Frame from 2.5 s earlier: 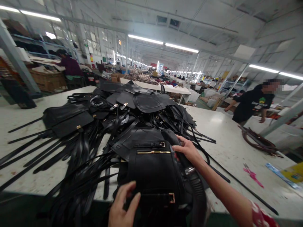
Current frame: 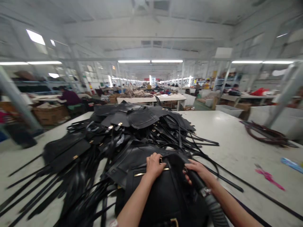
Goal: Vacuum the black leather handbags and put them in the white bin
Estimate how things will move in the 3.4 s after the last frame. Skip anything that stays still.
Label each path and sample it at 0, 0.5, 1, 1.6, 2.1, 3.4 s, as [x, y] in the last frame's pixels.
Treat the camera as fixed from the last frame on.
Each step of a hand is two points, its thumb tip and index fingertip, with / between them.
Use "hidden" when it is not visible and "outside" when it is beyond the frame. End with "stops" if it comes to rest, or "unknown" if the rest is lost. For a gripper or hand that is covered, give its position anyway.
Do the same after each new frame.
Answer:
black vacuum nozzle with grey hose: [190, 173] hidden hidden [188, 196] [190, 195] [190, 169]
black leather handbag with gold zipper: [154, 189] [152, 128] hidden hidden hidden hidden
black leather handbag with stitched pocket: hidden hidden [148, 161] [148, 163] [147, 164] [151, 179]
left hand: [164, 164]/[163, 159] [166, 120]/[168, 121] [162, 184]/[164, 183] [162, 185]/[164, 185] [161, 186]/[164, 186] [176, 208]/[180, 213]

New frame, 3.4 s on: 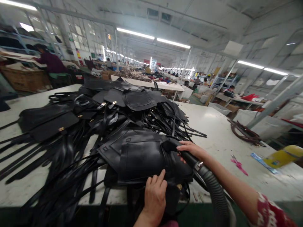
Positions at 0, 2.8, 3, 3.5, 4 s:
black vacuum nozzle with grey hose: [182, 153] [160, 179] [168, 183] [152, 181] [144, 176]
black leather handbag with pocket and zipper: hidden [140, 166] [150, 162] [150, 161] [150, 159]
left hand: [163, 184]/[166, 188] [134, 172]/[132, 175] [131, 167]/[132, 168] [134, 168]/[134, 163] [135, 167]/[132, 162]
right hand: [178, 148]/[177, 146] [168, 200]/[165, 165] [171, 207]/[164, 167] [157, 205]/[147, 166] [141, 196]/[139, 157]

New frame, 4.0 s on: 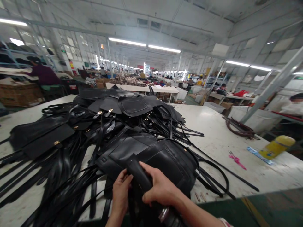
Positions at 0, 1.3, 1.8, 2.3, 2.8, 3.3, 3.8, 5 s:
black vacuum nozzle with grey hose: [143, 182] [180, 149] [176, 141] [198, 152] [212, 201] [196, 179] [228, 195] [175, 173]
black leather handbag with pocket and zipper: [149, 164] [149, 167] [149, 168] [153, 172] [156, 174] [155, 175] [151, 111] [139, 163]
left hand: [135, 174]/[132, 169] [161, 141]/[161, 139] [160, 141]/[159, 138] [164, 142]/[161, 141] [160, 146]/[158, 143] [161, 155]/[160, 151] [169, 128]/[169, 131] [159, 183]/[160, 187]
right hand: [141, 202]/[137, 163] [179, 157]/[176, 140] [175, 147]/[171, 137] [196, 158]/[190, 141] outside/[205, 186] [195, 193]/[193, 164] [226, 210]/[225, 182] [174, 187]/[169, 159]

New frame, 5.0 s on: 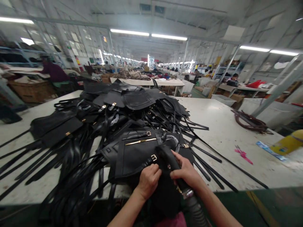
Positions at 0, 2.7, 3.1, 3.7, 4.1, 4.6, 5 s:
black vacuum nozzle with grey hose: [173, 164] hidden [183, 173] [172, 148] [150, 136] [154, 135] [150, 125]
black leather handbag with pocket and zipper: [140, 153] [167, 98] [167, 106] stops
left hand: [159, 172]/[160, 176] [167, 97]/[169, 87] [152, 165]/[157, 153] [160, 168]/[163, 156] [168, 169]/[170, 157] [167, 171]/[168, 157] [158, 157]/[162, 149]

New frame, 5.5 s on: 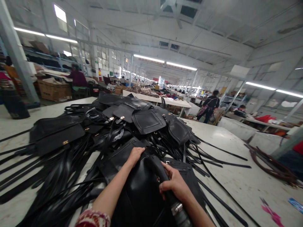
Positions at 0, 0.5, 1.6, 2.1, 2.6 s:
black vacuum nozzle with grey hose: [162, 177] [155, 173] [123, 215] [114, 201] [170, 194]
black leather handbag with long straps: [140, 183] [134, 185] [148, 187] [148, 184] hidden
left hand: [148, 148]/[146, 155] [143, 147]/[145, 154] [111, 199]/[111, 185] [112, 198]/[110, 186] unknown
right hand: [160, 188]/[158, 161] [152, 182]/[152, 159] outside/[122, 193] outside/[116, 181] [165, 213]/[172, 178]

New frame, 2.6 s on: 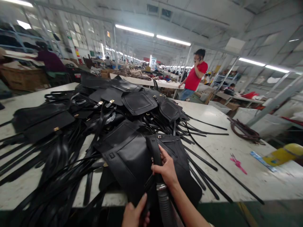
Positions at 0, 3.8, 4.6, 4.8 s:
black vacuum nozzle with grey hose: [156, 156] hidden outside outside
black leather handbag with pocket and gold clasp: hidden [138, 153] [142, 161] [142, 159]

